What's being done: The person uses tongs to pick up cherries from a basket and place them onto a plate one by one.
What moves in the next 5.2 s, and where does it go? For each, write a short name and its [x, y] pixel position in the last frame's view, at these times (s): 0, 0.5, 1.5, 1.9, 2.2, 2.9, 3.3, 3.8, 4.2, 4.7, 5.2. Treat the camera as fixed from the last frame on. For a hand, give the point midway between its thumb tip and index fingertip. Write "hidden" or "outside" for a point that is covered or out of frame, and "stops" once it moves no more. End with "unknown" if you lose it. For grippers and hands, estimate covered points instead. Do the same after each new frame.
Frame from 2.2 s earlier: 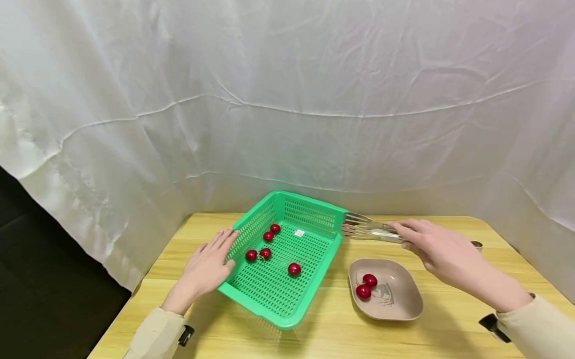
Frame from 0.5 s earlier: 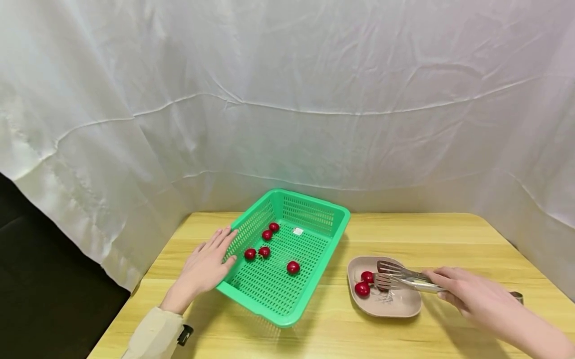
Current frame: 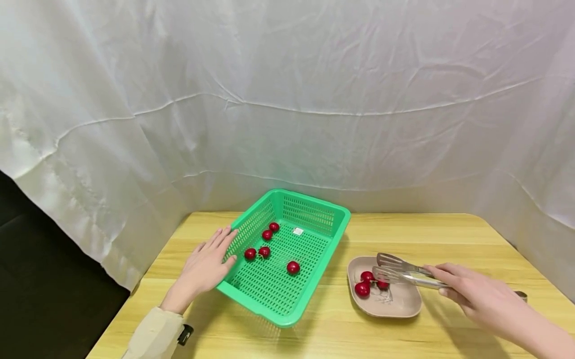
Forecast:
metal tongs: [440, 280] [423, 249] [339, 231] [329, 233] [324, 235] [323, 239] [322, 237] [321, 240] [320, 236] [321, 236] [324, 232]
red cherry: [293, 267] [293, 267] [293, 267] [293, 267] [293, 267] [293, 267] [294, 260] [289, 257] [284, 251] [283, 247] [283, 241]
right hand: [433, 280] [416, 249] [333, 233] [325, 238] [320, 240] [319, 246] [318, 244] [319, 247] [317, 243] [316, 240] [319, 237]

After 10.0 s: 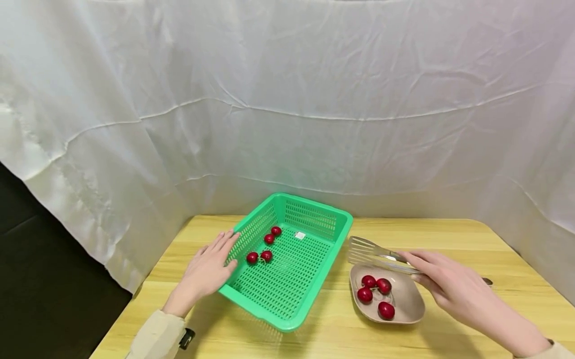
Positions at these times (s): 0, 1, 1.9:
metal tongs: [413, 265] [368, 239] [327, 231]
right hand: [405, 266] [363, 239] [322, 232]

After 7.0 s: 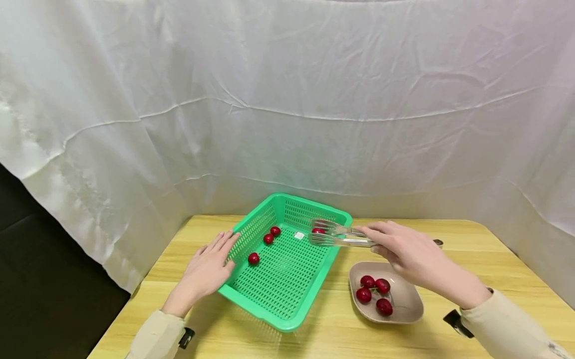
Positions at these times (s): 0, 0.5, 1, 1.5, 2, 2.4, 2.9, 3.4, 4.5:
metal tongs: hidden [397, 244] [416, 256] [416, 277] [415, 279] [421, 271] [414, 259] [395, 245] [326, 232]
red cherry: hidden [341, 233] [360, 241] [363, 265] [358, 279] stops

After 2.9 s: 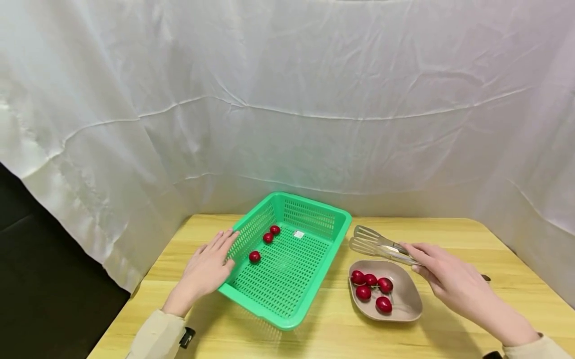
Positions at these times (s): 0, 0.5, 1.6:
metal tongs: [413, 257] [394, 244] [326, 231]
right hand: [407, 258] [388, 244] [321, 232]

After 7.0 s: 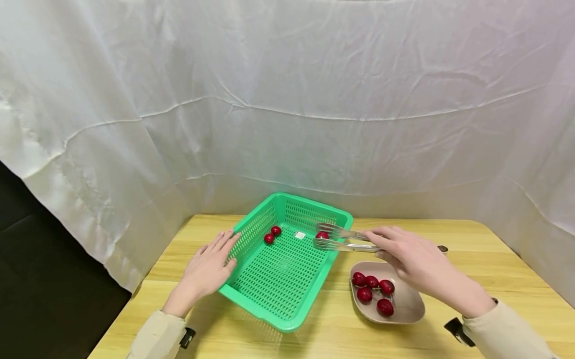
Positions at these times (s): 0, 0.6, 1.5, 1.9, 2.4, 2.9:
metal tongs: [376, 242] [401, 249] [432, 270] [437, 271] [423, 256] [407, 243]
red cherry: [323, 237] [344, 241] [376, 264] [386, 276] stops
right hand: [371, 244] [393, 250] [423, 272] [426, 270] [417, 257] [401, 242]

